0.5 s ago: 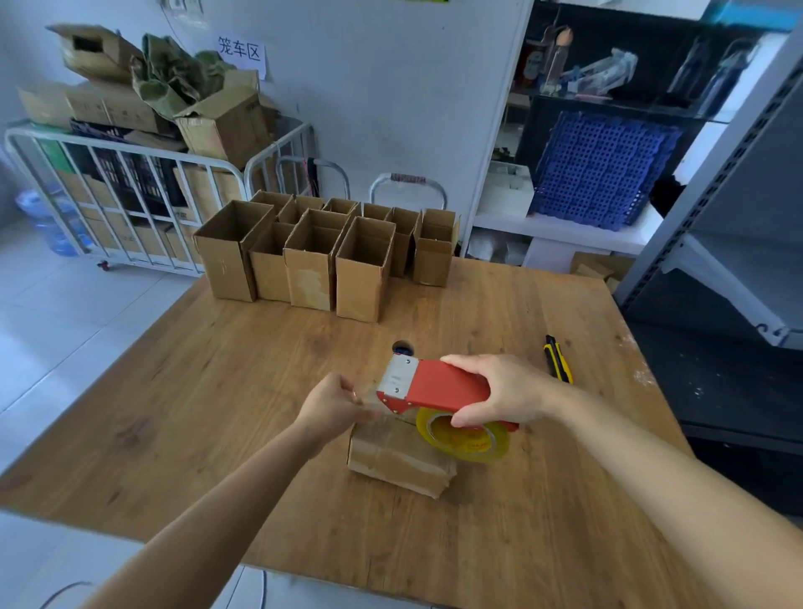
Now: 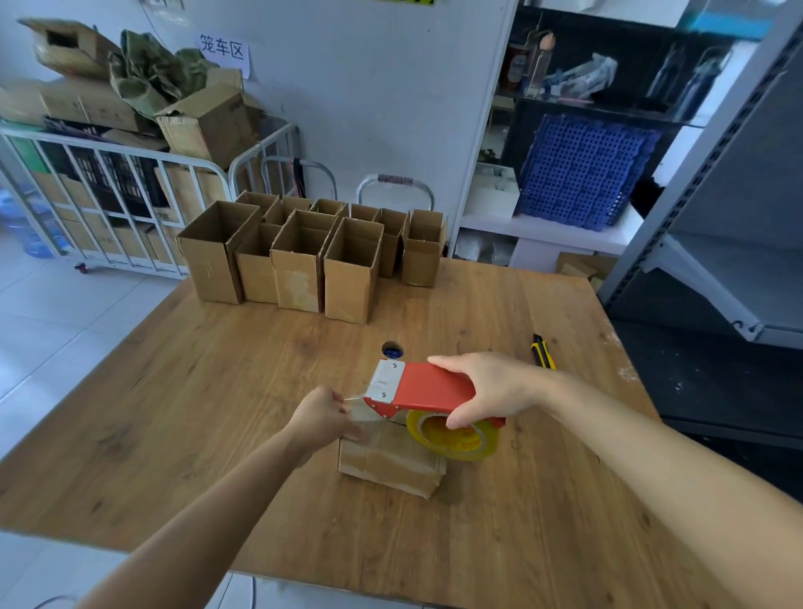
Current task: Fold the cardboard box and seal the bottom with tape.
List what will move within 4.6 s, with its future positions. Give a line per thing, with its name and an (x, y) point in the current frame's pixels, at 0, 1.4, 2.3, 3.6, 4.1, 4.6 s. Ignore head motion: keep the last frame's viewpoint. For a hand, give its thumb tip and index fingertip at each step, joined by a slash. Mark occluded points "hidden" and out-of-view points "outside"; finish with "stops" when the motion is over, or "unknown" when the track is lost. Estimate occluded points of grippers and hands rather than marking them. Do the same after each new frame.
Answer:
small cardboard box: (388, 455) (388, 455) (388, 455) (404, 460) (406, 452) (411, 453)
red tape dispenser with yellowish tape roll: (435, 406) (459, 433) (461, 436) (463, 439) (521, 463) (517, 479)
left hand: (360, 428)/(344, 405) (358, 427)/(338, 409) (338, 382)/(344, 391) (412, 477)/(398, 387) stops
right hand: (443, 418)/(427, 348) (479, 457)/(434, 393) (491, 441)/(448, 394) (481, 457)/(451, 399) (537, 480)/(499, 417) (532, 521)/(499, 439)

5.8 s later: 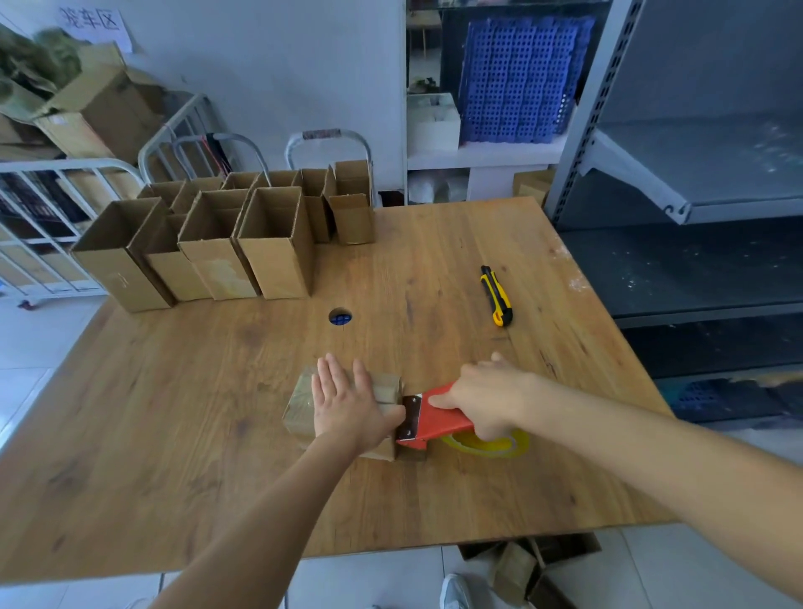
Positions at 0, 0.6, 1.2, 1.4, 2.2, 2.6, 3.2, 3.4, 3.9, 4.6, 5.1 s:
small cardboard box: (344, 416) (343, 413) (344, 411) (344, 412) (348, 415) (345, 414) (349, 391) (351, 367) (362, 408) (340, 399) (349, 399)
red tape dispenser with yellowish tape roll: (459, 423) (476, 438) (518, 409) stops
left hand: (399, 403)/(354, 353) (399, 404)/(360, 353) (399, 401)/(361, 354) (398, 400)/(360, 354) (355, 392)/(313, 401) (317, 376)/(310, 409) (323, 403)/(315, 385) (305, 411)/(307, 384) (276, 394)/(311, 416) (331, 392)/(291, 370) (303, 401)/(308, 385)
right hand: (478, 409)/(429, 394) (478, 421)/(440, 408) (539, 407)/(502, 380) (539, 403)/(532, 401) (380, 407)/(376, 418) (373, 377)/(375, 403) (392, 359)/(398, 376) (397, 405)/(398, 397) (415, 432)/(403, 423) (367, 398)/(400, 401) (405, 397)/(395, 402)

